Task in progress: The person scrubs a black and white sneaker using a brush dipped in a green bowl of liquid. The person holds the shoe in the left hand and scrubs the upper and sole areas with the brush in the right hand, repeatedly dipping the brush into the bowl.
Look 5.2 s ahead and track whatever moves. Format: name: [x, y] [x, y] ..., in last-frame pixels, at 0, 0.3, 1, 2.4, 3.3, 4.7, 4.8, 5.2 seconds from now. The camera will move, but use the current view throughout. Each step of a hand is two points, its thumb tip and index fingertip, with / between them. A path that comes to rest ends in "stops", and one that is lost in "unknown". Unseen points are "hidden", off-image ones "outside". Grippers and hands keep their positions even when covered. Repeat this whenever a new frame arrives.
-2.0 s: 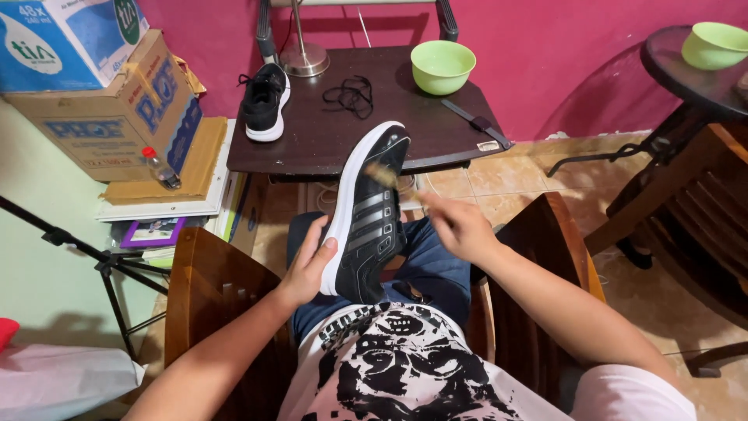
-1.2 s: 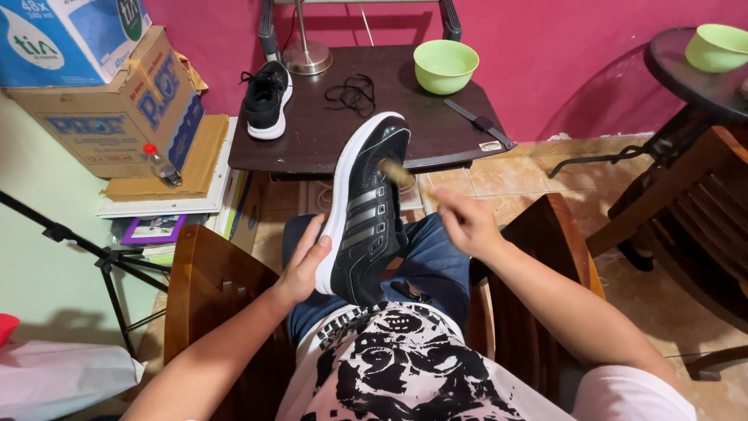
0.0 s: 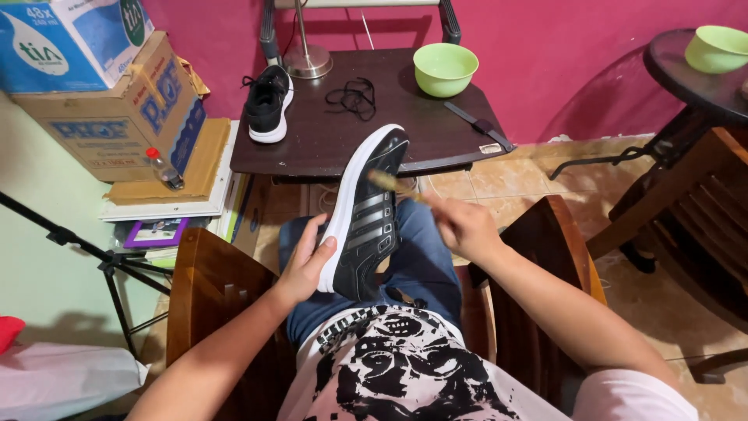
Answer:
black and white sneaker: [366, 215] [364, 212] [358, 209] [361, 215] [355, 210] [356, 205] [353, 200] [336, 133]
yellow toothbrush: [407, 192] [395, 203] [399, 196] [396, 206] [390, 202] [426, 170] [437, 156] [451, 100]
left hand: [332, 239]/[329, 214] [338, 238]/[327, 213] [337, 237]/[321, 209] [335, 237]/[315, 207] [329, 234]/[322, 211] [326, 232]/[324, 209] [323, 228]/[321, 205] [315, 159]/[306, 144]
right hand: [437, 215]/[421, 199] [432, 223]/[414, 211] [430, 215]/[415, 200] [432, 216]/[421, 206] [426, 222]/[408, 207] [442, 195]/[431, 180] [454, 187]/[447, 174] [460, 129]/[461, 118]

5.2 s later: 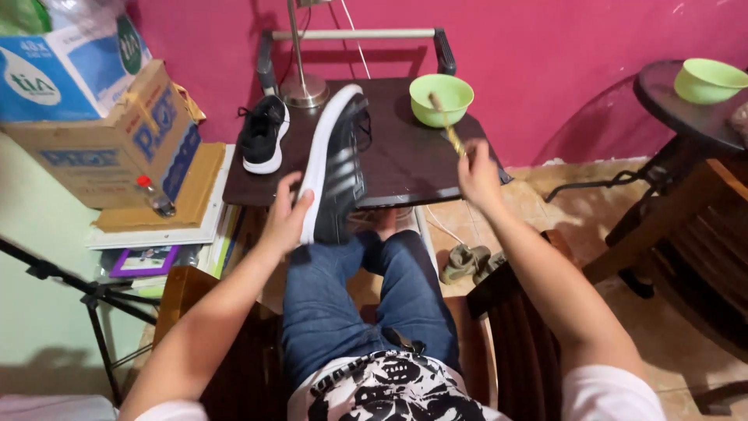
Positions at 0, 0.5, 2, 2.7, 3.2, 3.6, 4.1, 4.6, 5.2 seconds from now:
black and white sneaker: [334, 167] [348, 147] [347, 142] [343, 168] [353, 139] [331, 211] [346, 231] [347, 230] [352, 241]
yellow toothbrush: [451, 131] [466, 71] [462, 61] [460, 47] [458, 113] [426, 172] [422, 191] [423, 191] [412, 195]
left hand: [312, 194]/[303, 177] [324, 159]/[318, 151] [328, 160]/[331, 156] [312, 203]/[311, 186] [320, 185]/[317, 156] [304, 238]/[300, 215] [316, 261]/[313, 237] [317, 262]/[310, 234] [323, 264]/[329, 241]
right hand: [461, 160]/[462, 149] [476, 75]/[478, 74] [469, 78]/[470, 78] [478, 79]/[479, 61] [475, 160]/[464, 134] [453, 212]/[439, 192] [442, 219]/[431, 198] [442, 222]/[433, 199] [437, 223]/[430, 204]

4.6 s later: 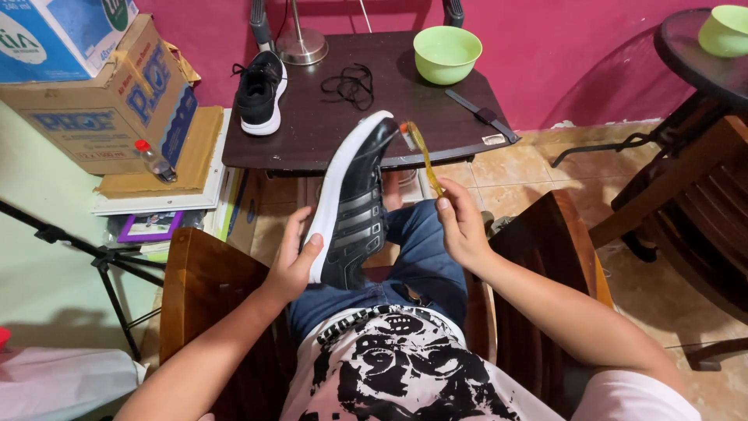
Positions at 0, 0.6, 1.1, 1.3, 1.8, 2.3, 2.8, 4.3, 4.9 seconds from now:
black and white sneaker: [351, 205] [356, 215] [361, 222] [357, 218] [354, 213] [352, 208] [349, 209] [348, 204] [332, 186]
yellow toothbrush: [428, 165] [417, 169] [420, 171] [416, 171] [411, 176] [394, 188] [384, 203] [391, 185] [411, 171]
left hand: [321, 237]/[313, 209] [327, 239]/[332, 216] [330, 246]/[346, 221] [326, 243]/[339, 221] [329, 237]/[330, 212] [324, 240]/[317, 213] [327, 236]/[308, 208] [331, 238]/[309, 208] [322, 234]/[288, 200]
right hand: [447, 197]/[438, 173] [442, 198]/[435, 178] [443, 195]/[433, 176] [437, 200]/[424, 187] [434, 205]/[423, 191] [435, 209]/[421, 196] [429, 215]/[413, 204] [438, 206]/[423, 190] [439, 206]/[426, 191]

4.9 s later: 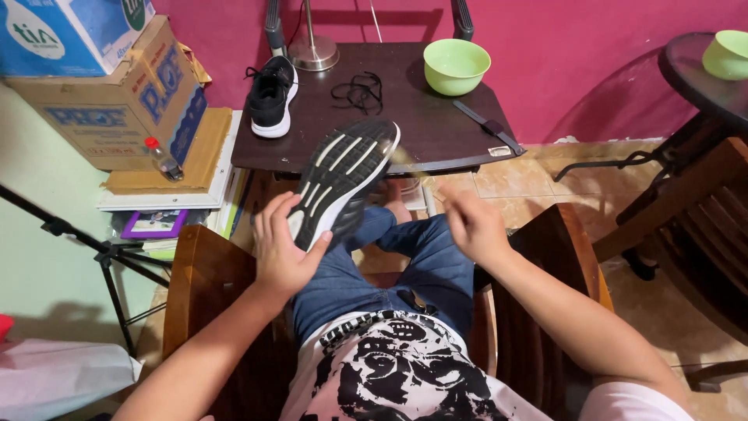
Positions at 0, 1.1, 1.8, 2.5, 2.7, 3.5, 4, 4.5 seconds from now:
black and white sneaker: [342, 187] [360, 212] stops
yellow toothbrush: [420, 175] [419, 178] [400, 200] [410, 186] [424, 175] [412, 184] [398, 201] [382, 215]
left hand: [330, 234]/[298, 198] [336, 237]/[316, 207] [332, 237]/[322, 209] [321, 234]/[325, 213] [322, 237]/[325, 212] [323, 232]/[323, 207] [339, 240]/[322, 209] [345, 246]/[322, 211]
right hand: [446, 211]/[434, 195] [446, 215]/[430, 201] [448, 211]/[433, 197] [451, 207]/[442, 190] [451, 206]/[442, 189] [446, 207]/[435, 193] [436, 221]/[421, 209] [431, 225]/[413, 212]

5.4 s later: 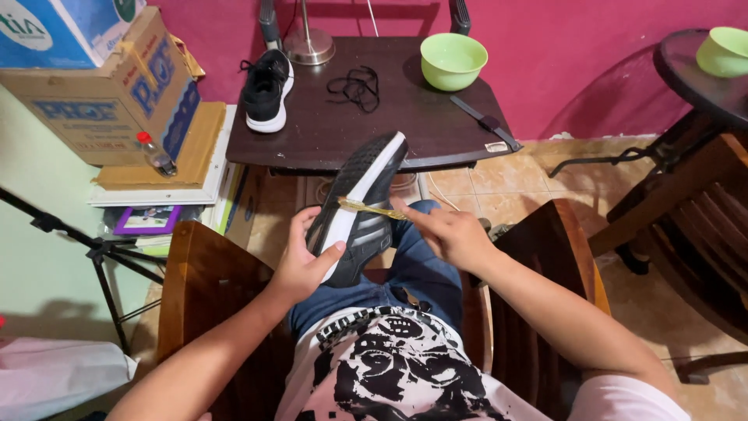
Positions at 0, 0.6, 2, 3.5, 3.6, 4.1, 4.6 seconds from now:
yellow toothbrush: [380, 210] [380, 217] [399, 186] [403, 194] [393, 208] [392, 201] [407, 181]
left hand: [346, 244]/[320, 209] [342, 241]/[318, 208] [332, 237]/[314, 207] [331, 244]/[325, 210] [331, 244]/[323, 209] [332, 237]/[311, 204] [332, 237]/[312, 204]
right hand: [426, 221]/[406, 207] [430, 225]/[416, 206] [433, 213]/[421, 196] [447, 207]/[435, 193] [441, 219]/[424, 208] [438, 216]/[424, 198] [434, 212]/[424, 194]

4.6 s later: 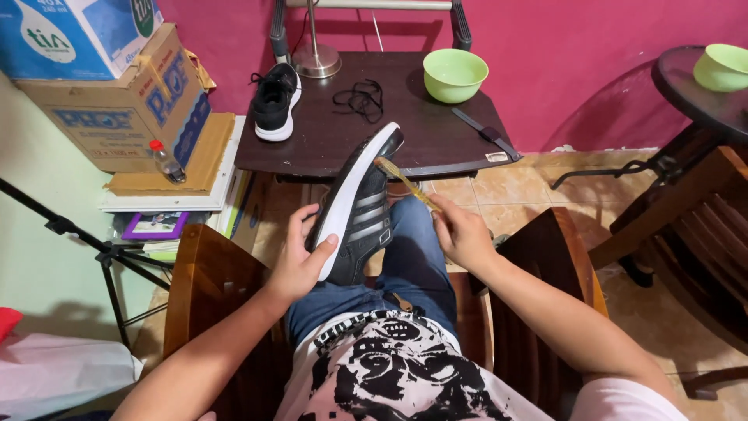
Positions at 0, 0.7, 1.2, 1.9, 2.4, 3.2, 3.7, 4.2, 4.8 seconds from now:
yellow toothbrush: [410, 186] [403, 192] [404, 200] [404, 209] [398, 209] [406, 193] [409, 192] [400, 207] [397, 196]
left hand: [337, 238]/[318, 206] [330, 233]/[317, 205] [325, 238]/[321, 209] [323, 237]/[322, 207] [322, 238]/[321, 208] [324, 241]/[322, 209] [320, 235]/[318, 205] [321, 235]/[319, 205] [331, 237]/[318, 205]
right hand: [436, 217]/[426, 199] [433, 223]/[417, 207] [429, 223]/[416, 211] [436, 218]/[422, 209] [433, 218]/[419, 209] [436, 213]/[422, 200] [435, 215]/[425, 200] [432, 219]/[419, 208] [433, 218]/[419, 207]

